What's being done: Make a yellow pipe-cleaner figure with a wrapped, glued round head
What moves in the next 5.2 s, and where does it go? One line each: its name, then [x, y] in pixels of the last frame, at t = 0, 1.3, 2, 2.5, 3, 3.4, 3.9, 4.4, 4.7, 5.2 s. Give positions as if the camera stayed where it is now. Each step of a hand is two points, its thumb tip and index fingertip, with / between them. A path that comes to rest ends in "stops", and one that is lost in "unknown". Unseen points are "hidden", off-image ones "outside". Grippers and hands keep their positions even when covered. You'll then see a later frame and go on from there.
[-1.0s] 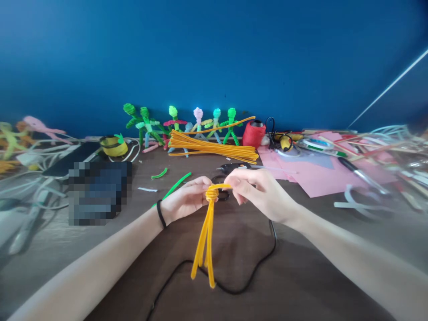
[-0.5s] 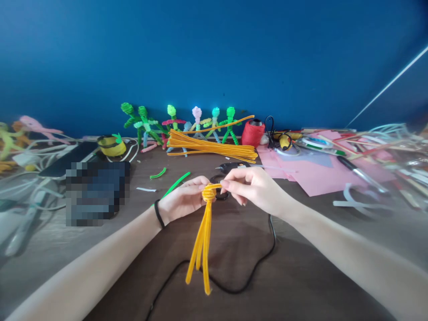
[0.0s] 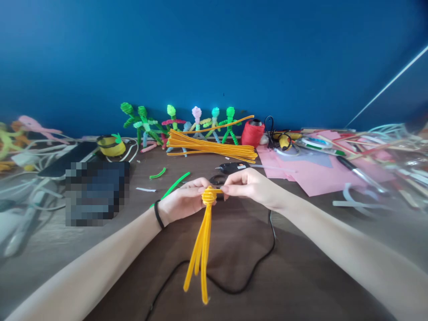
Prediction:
yellow pipe-cleaner figure with round head: [207, 218] [207, 229] [206, 228] [206, 205] [206, 201] [207, 199] [205, 201] [202, 197] [202, 197] [205, 199]
left hand: [205, 190]/[207, 191] [207, 199]/[212, 201] [209, 197]/[211, 199] [213, 179]/[214, 180] [222, 183]/[218, 179] [220, 180]/[223, 178] [223, 183]/[225, 180] [215, 178]/[218, 176] [213, 178]/[220, 177] [214, 181]/[223, 180]
right hand: [221, 193]/[224, 200] [220, 204]/[222, 201] [220, 201]/[216, 201] [226, 188]/[221, 188] [226, 183]/[224, 184] [226, 183]/[224, 183] [224, 186]/[225, 187] [225, 181]/[231, 186] [225, 178]/[229, 185] [221, 180]/[227, 185]

